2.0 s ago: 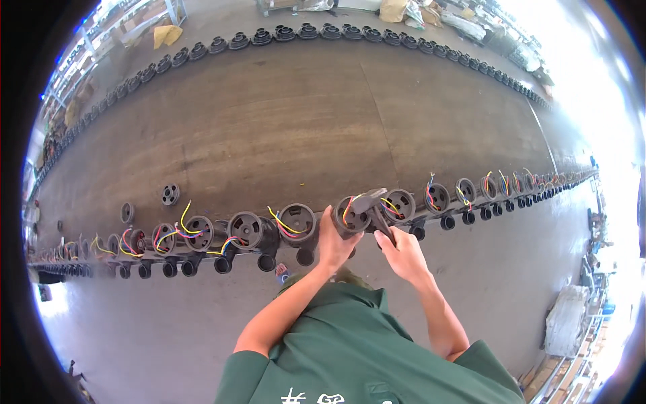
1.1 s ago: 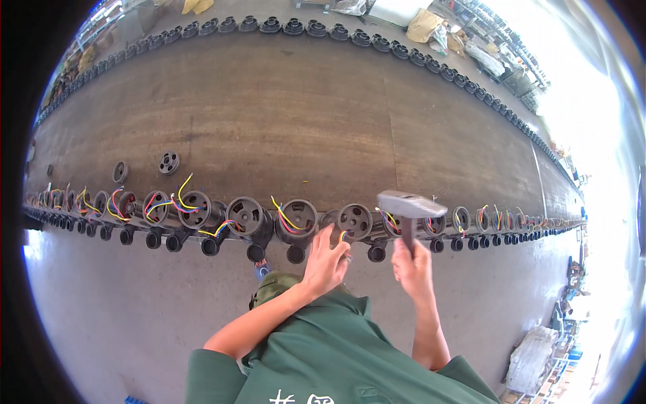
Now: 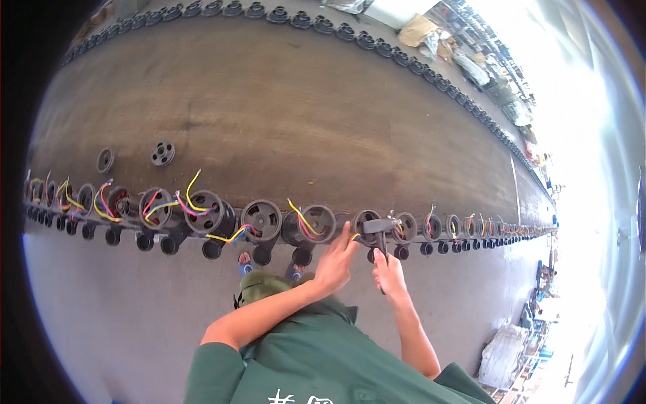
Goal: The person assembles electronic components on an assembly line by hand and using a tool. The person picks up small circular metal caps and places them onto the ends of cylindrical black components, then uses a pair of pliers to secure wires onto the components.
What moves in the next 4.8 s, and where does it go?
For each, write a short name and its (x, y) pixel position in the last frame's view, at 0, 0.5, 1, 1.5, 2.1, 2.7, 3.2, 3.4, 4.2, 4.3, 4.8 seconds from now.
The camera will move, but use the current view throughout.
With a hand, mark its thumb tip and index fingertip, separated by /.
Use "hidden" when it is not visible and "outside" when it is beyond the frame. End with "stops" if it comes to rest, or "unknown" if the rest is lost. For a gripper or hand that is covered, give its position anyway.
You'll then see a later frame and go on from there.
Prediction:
steel hammer with dark handle: (381, 233) (387, 230) (373, 226) (361, 226) (404, 232) (408, 228) (411, 226) (430, 220) (416, 218) (430, 214) (432, 218)
left hand: (344, 260)/(355, 246) (350, 263)/(356, 245) (356, 246)/(343, 241) (339, 245)/(332, 239) (569, 319)/(533, 339) (563, 333)/(525, 352) (392, 252)/(370, 231) (395, 241)/(373, 219) (399, 237)/(384, 218) (398, 238)/(383, 219) (395, 239)/(374, 215)
right hand: (379, 250)/(378, 263) (383, 248)/(383, 264) (381, 249)/(383, 254) (370, 252)/(369, 252) (408, 250)/(408, 253) (410, 246)/(411, 253) (414, 245)/(414, 253) (430, 240)/(429, 251) (423, 236)/(425, 247) (433, 234)/(433, 246) (431, 237)/(430, 250)

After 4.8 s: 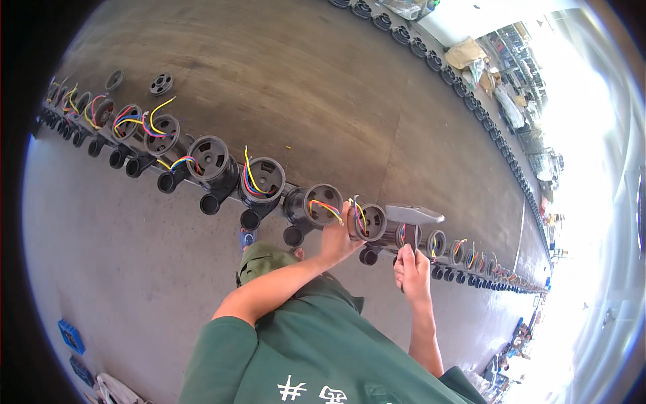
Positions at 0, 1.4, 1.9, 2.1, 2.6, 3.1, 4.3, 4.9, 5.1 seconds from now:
steel hammer with dark handle: (412, 224) (417, 238) (425, 238) (438, 244) (423, 247) (413, 249) (441, 241) (456, 244) (439, 251)
left hand: (366, 239)/(348, 202) (392, 247)/(382, 219) (393, 248)/(384, 223) (395, 250)/(385, 224) (392, 251)/(384, 222) (388, 250)/(381, 222) (418, 251)/(408, 229) stops
right hand: (403, 246)/(398, 262) (419, 261)/(415, 267) (424, 260)/(418, 271) (424, 261)/(418, 272) (413, 264)/(409, 274) (409, 263)/(406, 270) (442, 258)/(440, 266) (453, 261)/(451, 272) (436, 264)/(435, 273)

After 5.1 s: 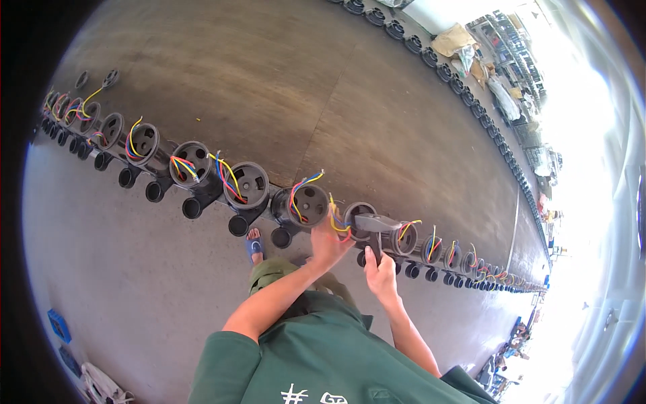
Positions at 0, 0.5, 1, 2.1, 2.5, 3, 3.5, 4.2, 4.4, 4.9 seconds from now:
steel hammer with dark handle: (376, 231) (453, 240) (431, 234) (410, 241) (402, 242) (400, 235) (444, 252) (443, 249) (445, 254) (426, 250)
left hand: (353, 237)/(337, 209) (377, 260)/(361, 231) (389, 246)/(378, 218) (390, 245)/(379, 218) (387, 247)/(376, 220) (382, 246)/(373, 217) (405, 266)/(397, 235) (413, 258)/(415, 235) stops
right hand: (371, 249)/(373, 261) (438, 261)/(433, 274) (425, 258)/(422, 265) (406, 258)/(404, 268) (401, 259)/(400, 267) (396, 255)/(395, 264) (433, 268)/(427, 276) (439, 267)/(433, 279) (433, 269)/(430, 279) (424, 266)/(417, 274)

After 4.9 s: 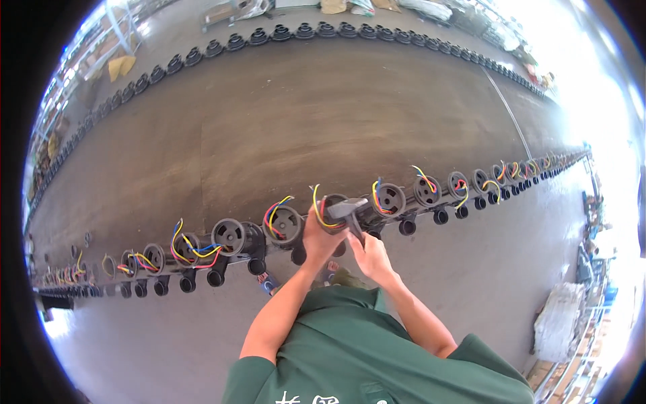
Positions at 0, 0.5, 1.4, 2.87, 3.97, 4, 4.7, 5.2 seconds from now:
steel hammer with dark handle: (349, 215) (409, 200) (416, 204) (392, 206) (399, 189) (404, 189) (458, 186) (445, 186)
left hand: (348, 226)/(327, 202) (387, 232)/(356, 209) (393, 221)/(375, 196) (387, 218)/(366, 192) (380, 223)/(361, 209) (380, 227)/(362, 216) (437, 223)/(434, 210) (434, 228)/(435, 218)
right hand: (352, 235)/(359, 245) (407, 223)/(412, 234) (410, 222)/(413, 237) (400, 221)/(405, 226) (416, 211)/(417, 213) (420, 211)/(421, 214) (461, 207)/(460, 219) (452, 206)/(454, 215)

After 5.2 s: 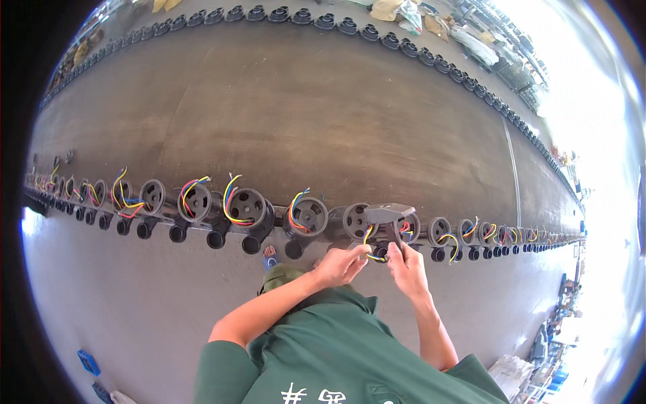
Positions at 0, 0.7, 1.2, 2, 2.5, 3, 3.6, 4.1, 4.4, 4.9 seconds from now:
steel hammer with dark handle: (391, 221) (377, 227) (382, 221) (396, 232) (413, 223) (418, 220) (437, 223) (438, 225) (418, 226) (470, 231)
left hand: (363, 263)/(368, 253) (350, 254)/(366, 248) (351, 258)/(369, 249) (360, 278)/(378, 266) (398, 242)/(377, 218) (403, 238)/(388, 216) (402, 241)/(384, 216) (399, 239)/(384, 217) (399, 239)/(382, 216) (431, 257)/(421, 236)
right hand: (389, 247)/(390, 258) (380, 248)/(380, 261) (385, 245)/(384, 261) (398, 252)/(392, 266) (418, 242)/(420, 251) (427, 242)/(428, 252) (436, 247)/(435, 259) (432, 248)/(431, 260) (420, 250)/(423, 259) (472, 251)/(468, 259)

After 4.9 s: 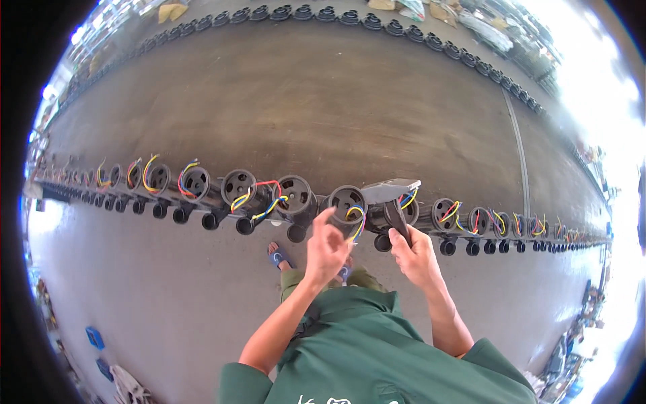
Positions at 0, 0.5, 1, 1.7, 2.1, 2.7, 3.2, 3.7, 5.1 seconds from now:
steel hammer with dark handle: (391, 202) (368, 202) (373, 210) (385, 190) (380, 196) (392, 196) (372, 208) (429, 218) (415, 209)
left hand: (349, 239)/(332, 211) (364, 254)/(368, 242) (360, 248)/(367, 233) (359, 246)/(368, 232) (360, 246)/(367, 234) (361, 247)/(368, 236) (356, 248)/(366, 234) (384, 269)/(384, 248) (394, 249)/(397, 243)
right hand: (391, 231)/(392, 243) (375, 228)/(382, 235) (372, 230)/(381, 241) (392, 215)/(391, 233) (388, 218)/(395, 234) (387, 222)/(390, 240) (372, 227)/(377, 238) (423, 241)/(422, 257) (422, 230)/(420, 248)

